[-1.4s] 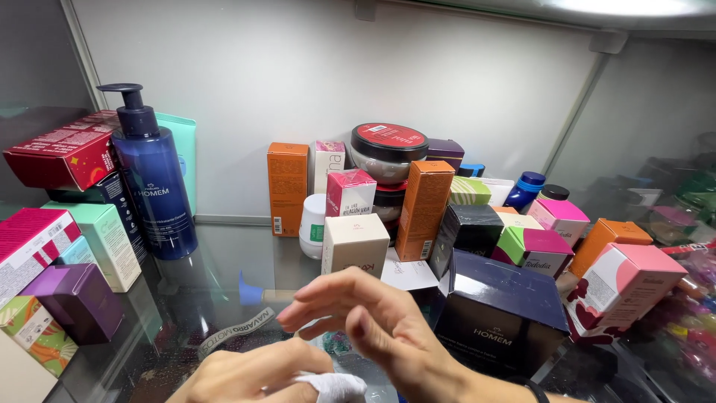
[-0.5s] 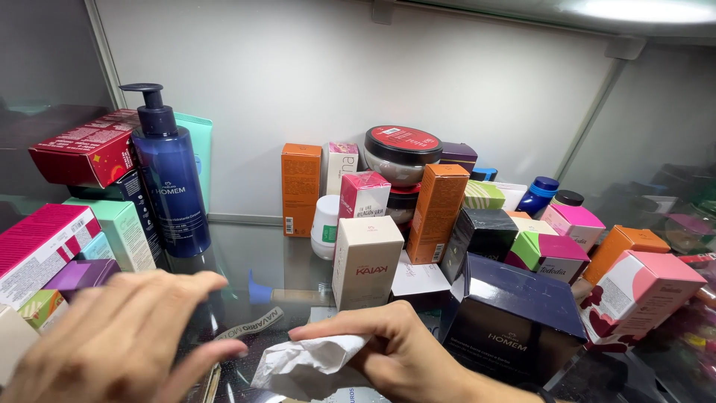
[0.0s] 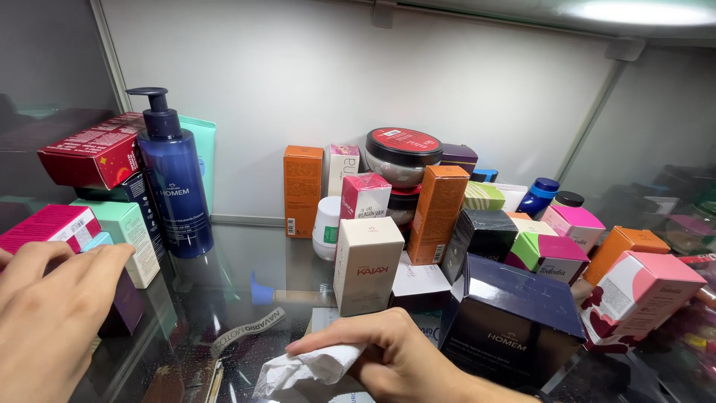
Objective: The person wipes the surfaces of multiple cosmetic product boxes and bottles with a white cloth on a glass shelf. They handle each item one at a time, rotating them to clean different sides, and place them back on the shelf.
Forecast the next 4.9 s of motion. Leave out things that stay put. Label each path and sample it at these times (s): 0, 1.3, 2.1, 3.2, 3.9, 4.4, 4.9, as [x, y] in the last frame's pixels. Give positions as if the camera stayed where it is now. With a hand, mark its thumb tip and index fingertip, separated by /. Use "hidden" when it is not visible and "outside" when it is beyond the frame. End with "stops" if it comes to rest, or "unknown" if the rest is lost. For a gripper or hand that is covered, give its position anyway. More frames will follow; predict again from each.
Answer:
white cloth: [310, 371] [321, 294] [306, 288] [301, 300] [322, 318] [322, 304] [285, 310]
purple box: [123, 305] [294, 306] [297, 266] [265, 320] [287, 328] [287, 327] [309, 287]
left hand: [79, 302]/[122, 254] [302, 279]/[314, 277] [259, 252]/[310, 260] [267, 253]/[303, 271] [273, 297]/[311, 276] [286, 302]/[342, 277] [272, 251]/[325, 310]
right hand: [373, 364]/[294, 353] [359, 323]/[312, 272] [313, 345]/[281, 313] [356, 370]/[308, 321] [326, 351]/[317, 295] [353, 336]/[331, 306] [329, 393]/[275, 359]

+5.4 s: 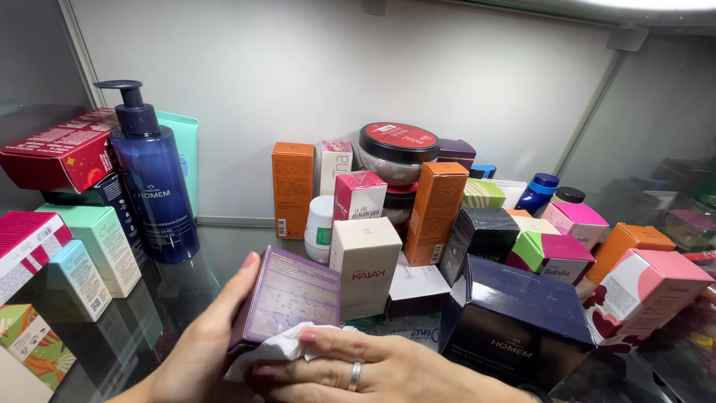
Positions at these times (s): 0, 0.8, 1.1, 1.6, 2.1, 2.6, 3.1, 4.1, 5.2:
white cloth: [277, 347] [303, 357] [299, 365] [303, 365] [301, 366] [302, 365] [304, 366] [316, 301] [326, 299]
purple box: [289, 300] [260, 245] [273, 240] [297, 252] [288, 239] [285, 220] stops
magenta and white striped box: [28, 246] [28, 246] [28, 246] [28, 246] [28, 246] [28, 246] [28, 246] [247, 241] [315, 271]
left hand: [265, 255]/[315, 326] [289, 241]/[256, 210] [302, 244]/[258, 207] [320, 265]/[285, 212] [293, 262]/[284, 216] [275, 259]/[269, 188] unknown
right hand: outside/[273, 384] outside outside outside outside outside/[290, 402] outside [331, 388]/[291, 365] [311, 365]/[272, 350]

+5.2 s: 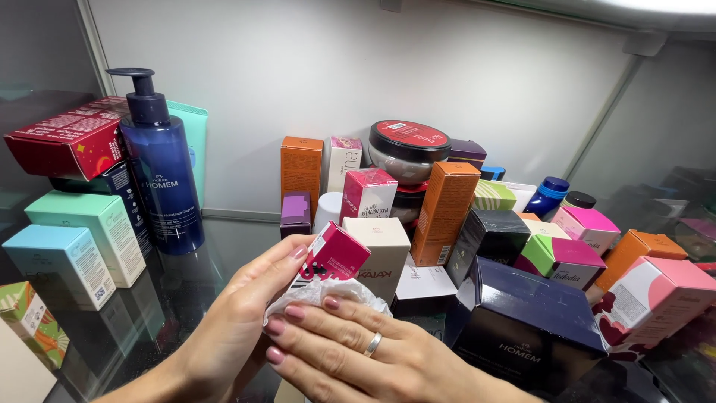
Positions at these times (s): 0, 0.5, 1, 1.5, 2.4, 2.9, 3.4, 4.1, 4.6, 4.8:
white cloth: [330, 296] [373, 299] [331, 262] [340, 257] [336, 264] [361, 308] [329, 339] stops
magenta and white striped box: [319, 266] [301, 295] [303, 285] [294, 296] [295, 270] [290, 253] [283, 253] [297, 256] [306, 254] [317, 252]
left hand: [309, 249]/[341, 258] [330, 269]/[328, 279] [296, 240]/[355, 255] [295, 236]/[355, 262] [277, 228]/[348, 247] [272, 212]/[308, 245] [275, 288]/[283, 208] [294, 280]/[315, 221] [303, 272]/[292, 223] [307, 275]/[287, 263]
right hand: [313, 363]/[273, 346] [389, 312]/[360, 247] [365, 357]/[317, 303] [347, 352]/[295, 311] [344, 362]/[296, 330] [324, 378]/[283, 362] [321, 384]/[286, 385] [321, 391]/[296, 392] [322, 402]/[289, 400] [324, 397]/[292, 394]

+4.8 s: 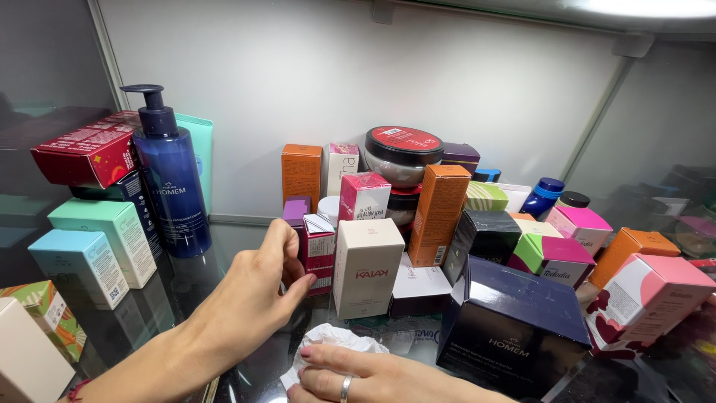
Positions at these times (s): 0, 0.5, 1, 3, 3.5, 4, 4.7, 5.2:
white cloth: [332, 340] [334, 343] [335, 343] [336, 347] [334, 343] [316, 331] [333, 298] [314, 318]
cream box with orange print: [28, 353] [28, 353] [28, 353] hidden [124, 353] [272, 298] [290, 301] [268, 302]
left hand: [310, 277]/[290, 265] [308, 282]/[303, 283] [318, 283]/[316, 287] unknown
right hand: [325, 394]/[295, 391] [325, 397]/[302, 391] [325, 401]/[298, 396] outside outside/[295, 402] [316, 397]/[272, 381] [309, 371]/[263, 350] unknown

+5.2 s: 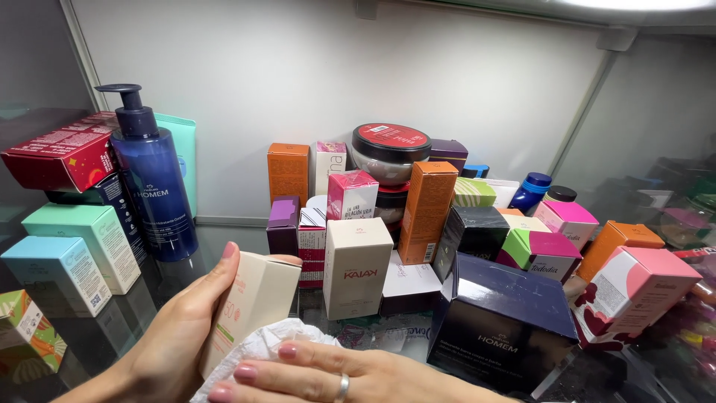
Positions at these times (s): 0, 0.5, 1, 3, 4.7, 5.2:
white cloth: [300, 323] [278, 349] [277, 349] [329, 353] hidden [322, 358]
cream box with orange print: [252, 308] [250, 323] [255, 321] [266, 287] [292, 231] [292, 231]
green and orange patterned box: [27, 334] [27, 334] [27, 334] [27, 334] [27, 334] [136, 337]
left hand: [236, 242]/[303, 267] [240, 251]/[296, 267] [242, 259]/[321, 310] [276, 273]/[278, 237] unknown

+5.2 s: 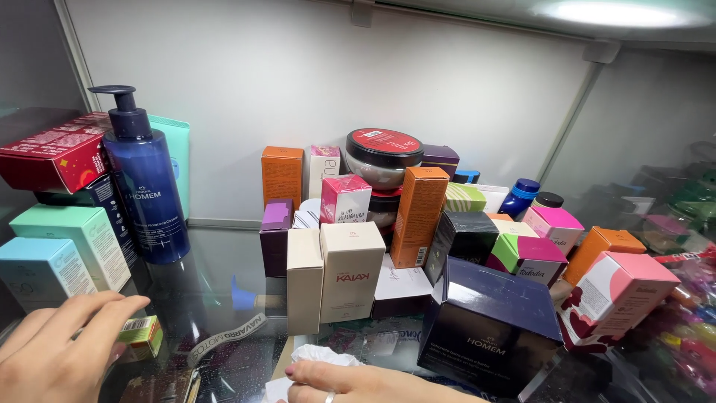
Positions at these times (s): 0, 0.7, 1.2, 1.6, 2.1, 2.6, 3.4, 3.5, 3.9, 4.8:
white cloth: [319, 358] [338, 304] [315, 250] [300, 270] [295, 279] [279, 316] [353, 252] [337, 255] [360, 276] [308, 355]
green and orange patterned box: [134, 337] [323, 262] [291, 354] [309, 233] [299, 228] [298, 259] [298, 268] [291, 291] [282, 256] [253, 230]
left hand: [127, 354]/[141, 306] [321, 269]/[349, 242] [319, 336]/[344, 249] [297, 346]/[321, 199] [282, 295]/[310, 186] [280, 271]/[347, 262] [296, 281]/[342, 246] [298, 285]/[344, 248] [285, 285]/[307, 235] [266, 260]/[263, 207]
right hand: outside [302, 383]/[264, 376] [314, 332]/[291, 291] [328, 369]/[293, 321] [323, 364]/[288, 323] [316, 383]/[270, 369] [365, 355]/[325, 303] [360, 321]/[320, 275] [386, 293]/[352, 242] [346, 334]/[292, 335]

